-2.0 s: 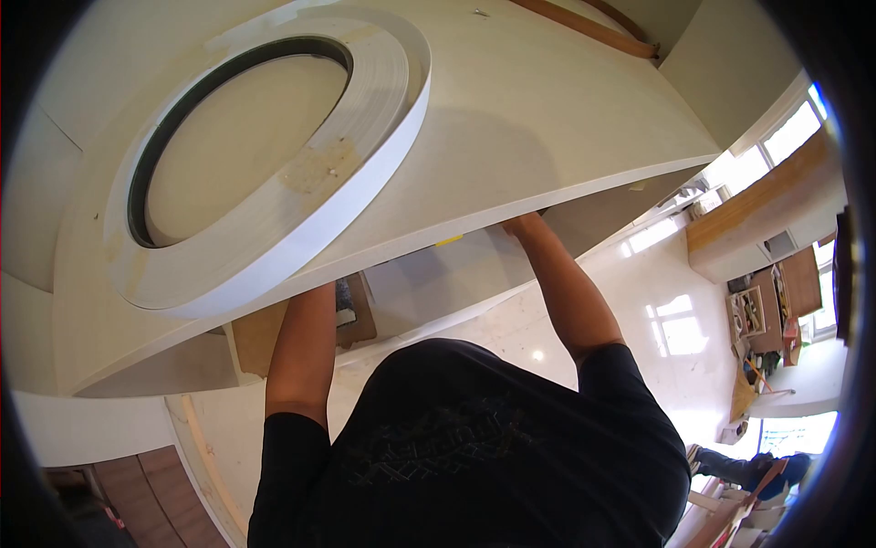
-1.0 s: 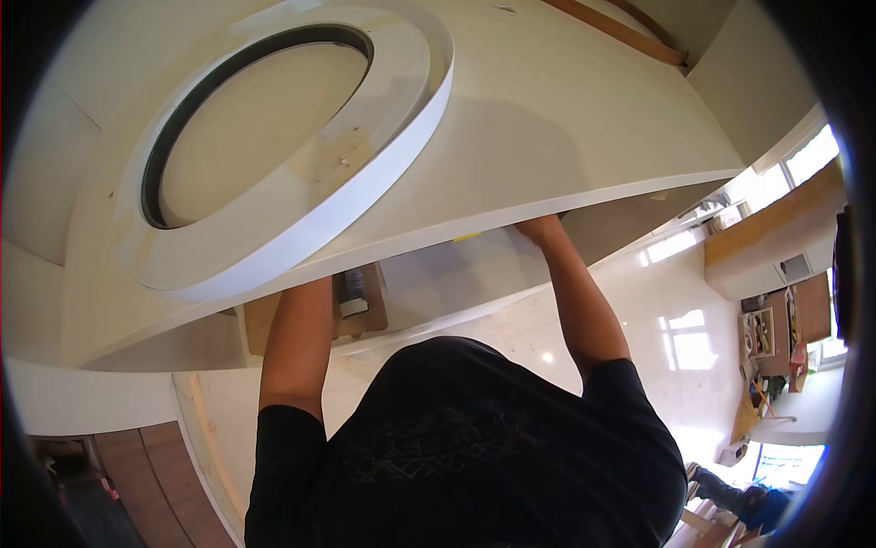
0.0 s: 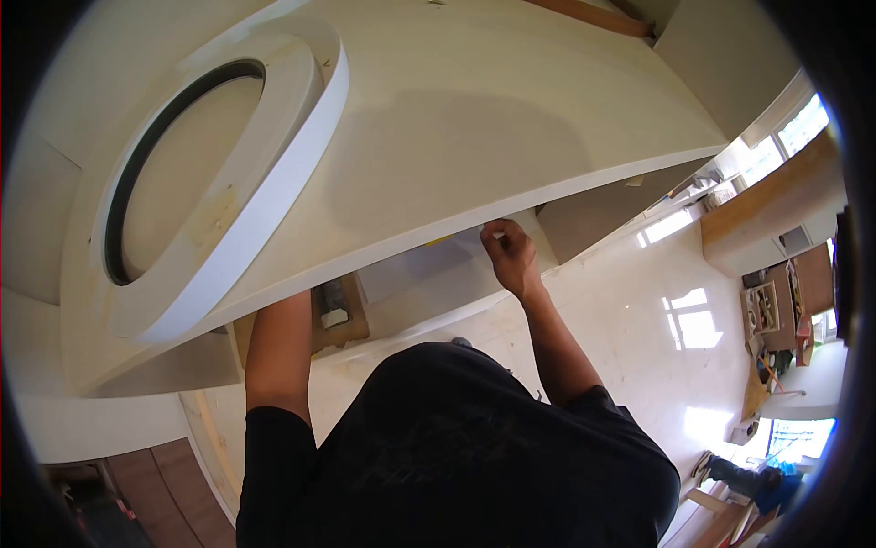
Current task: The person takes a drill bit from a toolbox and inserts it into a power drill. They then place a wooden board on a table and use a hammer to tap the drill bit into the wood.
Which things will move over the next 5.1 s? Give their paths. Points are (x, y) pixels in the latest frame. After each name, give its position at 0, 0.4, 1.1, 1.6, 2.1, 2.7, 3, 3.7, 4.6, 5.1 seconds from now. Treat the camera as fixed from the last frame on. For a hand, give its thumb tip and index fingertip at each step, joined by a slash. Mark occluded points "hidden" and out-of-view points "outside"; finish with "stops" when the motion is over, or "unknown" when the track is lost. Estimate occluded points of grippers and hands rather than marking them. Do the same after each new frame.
long metal drill bit: hidden hidden hidden hidden hidden (510, 214) (510, 236) (552, 279) (533, 337) (536, 420)
grey toolbox with yellow latch: (435, 242) hidden hidden hidden hidden (433, 238) (433, 232) (427, 219) (437, 211) (420, 194)
right hand: (485, 238)/(487, 229) (461, 248)/(462, 215) (464, 250)/(462, 224) (466, 212)/(469, 194) (465, 193)/(466, 172) (532, 197)/(526, 201) (548, 217)/(543, 220) (579, 252)/(573, 252) (549, 295)/(544, 298) (562, 389)/(558, 391)

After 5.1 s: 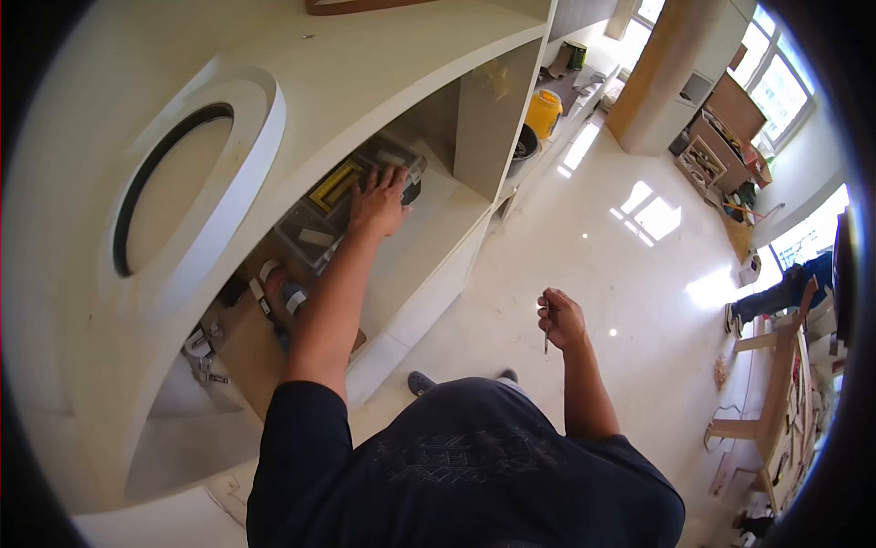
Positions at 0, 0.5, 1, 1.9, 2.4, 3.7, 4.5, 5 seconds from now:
claw hammer: hidden hidden (788, 425) (788, 425) (788, 425) (785, 422) (789, 432) (791, 464)
long metal drill bit: (546, 330) hidden hidden hidden outside hidden (782, 484) (785, 476)
grey toolbox with yellow latch: (349, 199) (383, 207) hidden hidden hidden hidden hidden hidden
left hand: (405, 209)/(399, 167) (379, 261)/(349, 233) (554, 383)/(549, 379) (725, 484)/(724, 481) (734, 425)/(732, 421) (784, 421)/(787, 415) (787, 432)/(788, 429) (789, 466)/(788, 466)
right hand: (550, 292)/(548, 296) (605, 456)/(605, 459) (590, 481)/(586, 481) (597, 529)/(593, 535) outside unknown

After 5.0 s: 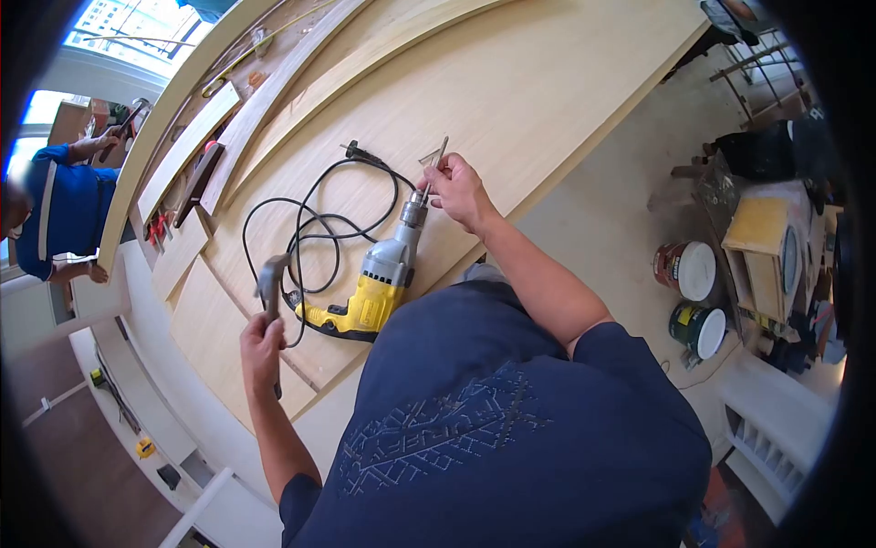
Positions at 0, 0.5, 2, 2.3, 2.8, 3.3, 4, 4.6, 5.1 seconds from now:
claw hammer: (271, 308) (344, 285) (360, 81) (375, 88) (360, 134) (321, 280) (336, 302) (341, 293) (364, 245)
long metal drill bit: (435, 167) (431, 162) (413, 164) (412, 162) (410, 165) (431, 164) (391, 160) (458, 177) (442, 182)
left hand: (278, 320)/(282, 322) (355, 301)/(350, 308) (335, 114)/(364, 72) (339, 96)/(384, 85) (337, 136)/(369, 116) (335, 297)/(330, 283) (353, 309)/(350, 295) (355, 311)/(349, 304) (373, 266)/(362, 254)
right hand: (427, 168)/(430, 173) (424, 164)/(423, 170) (403, 173)/(401, 180) (403, 174)/(401, 180) (400, 176)/(399, 181) (414, 167)/(409, 170) (378, 164)/(375, 171) (447, 185)/(443, 193) (430, 189)/(427, 192)

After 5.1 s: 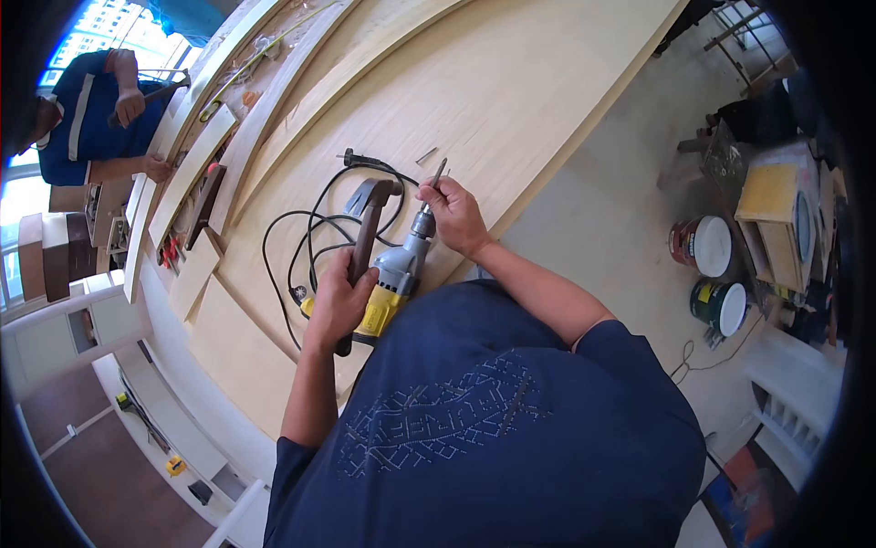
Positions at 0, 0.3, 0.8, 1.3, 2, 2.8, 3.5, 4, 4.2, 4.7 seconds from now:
yellow and grey power drill: (390, 285) (386, 286) (383, 289) (382, 290) (378, 295) (377, 297) (374, 300) (372, 300) (369, 303) (370, 307)
claw hammer: (363, 251) (356, 233) (350, 204) (435, 102) (436, 90) (357, 183) (425, 132) (468, 59) (404, 146) (284, 275)
long metal drill bit: (435, 181) (447, 182) (443, 180) (441, 182) (438, 186) (442, 192) (442, 194) (439, 194) (435, 196) (470, 191)
left hand: (374, 271)/(363, 260) (367, 253)/(359, 238) (349, 225)/(347, 199) (393, 121)/(414, 97) (389, 106)/(427, 82) (342, 213)/(345, 178) (389, 163)/(414, 125) (415, 111)/(459, 80) (360, 156)/(396, 139) (292, 296)/(283, 287)
right hand: (424, 189)/(422, 192) (433, 190)/(427, 192) (429, 189)/(425, 195) (429, 190)/(425, 197) (425, 197)/(420, 205) (428, 199)/(422, 207) (428, 202)/(425, 209) (426, 204)/(421, 209) (422, 209)/(417, 213) (459, 203)/(451, 204)

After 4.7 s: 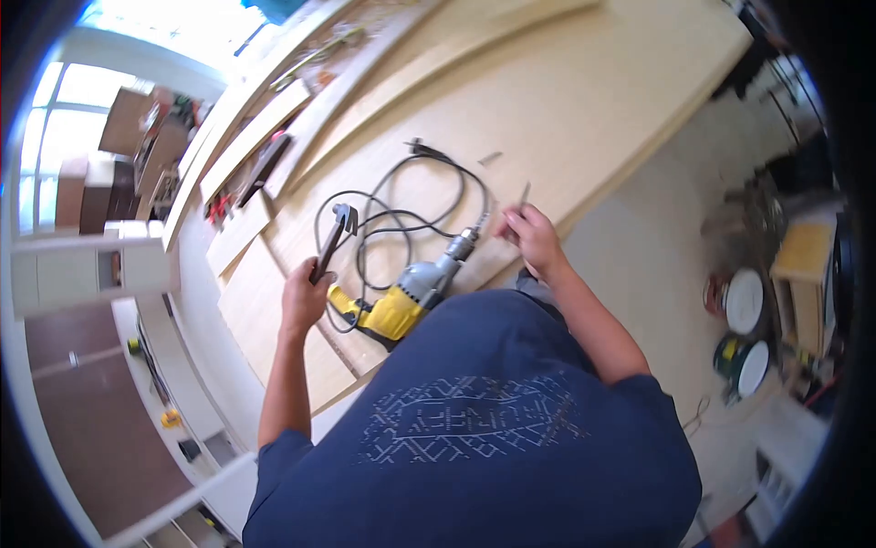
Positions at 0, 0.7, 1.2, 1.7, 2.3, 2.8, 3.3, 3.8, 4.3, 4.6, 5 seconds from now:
claw hammer: (327, 252) (304, 345) (292, 358) stops
long metal drill bit: (521, 203) (482, 277) (481, 269) (501, 299) (616, 361) (599, 369) (568, 301) (478, 170) (482, 166) (516, 189) (513, 209)
left hand: (331, 273)/(324, 263) (307, 341)/(320, 340) (299, 349)/(306, 355) (305, 352)/(305, 352) (354, 323)/(342, 309) (445, 296)/(419, 270) (439, 300)/(418, 273) (437, 306)/(422, 279) stops
right hand: (508, 212)/(501, 213) (454, 258)/(461, 262) (466, 266)/(470, 273) (491, 308)/(495, 313) (604, 359)/(604, 361) (590, 371)/(587, 373) (559, 304)/(565, 307) (483, 184)/(481, 166) (490, 173)/(492, 173) (506, 200)/(510, 201) (507, 227)/(512, 228)

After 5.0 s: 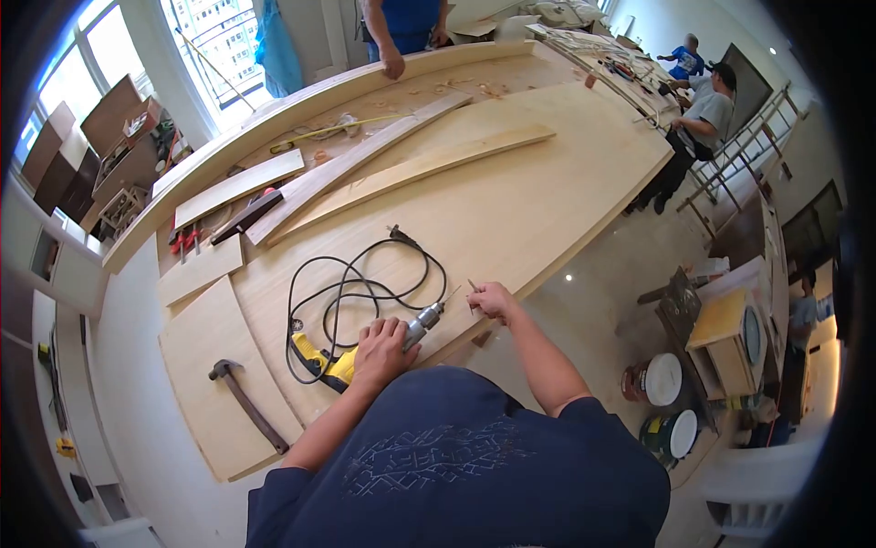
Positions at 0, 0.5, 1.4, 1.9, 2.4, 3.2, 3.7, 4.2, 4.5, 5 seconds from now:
yellow and grey power drill: (372, 353) (371, 352) (377, 359) (383, 362) (386, 363) (397, 366) (403, 353) (406, 355) (410, 351) (402, 353)
long metal drill bit: (474, 288) (497, 219) (434, 345) hidden hidden hidden hidden hidden hidden hidden
short light wooden board: (200, 270) (200, 270) (200, 270) (200, 270) (200, 270) (200, 270) (200, 270) (200, 270) (198, 274) (158, 272)
left hand: (416, 348)/(405, 328) (415, 347)/(402, 324) (395, 364)/(372, 327) (290, 372)/(288, 368) (353, 415)/(341, 398) (339, 420)/(340, 404) (344, 299)/(345, 288) (276, 249)/(261, 238) (250, 258)/(224, 247) (151, 255)/(151, 252)
right hand: (468, 301)/(471, 304) (477, 224)/(475, 229) (403, 306)/(410, 314) (384, 311)/(399, 305) (376, 311)/(385, 302) (383, 313)/(394, 296) (387, 297)/(399, 275) (390, 292)/(401, 274) (385, 292)/(402, 271) (391, 292)/(405, 284)

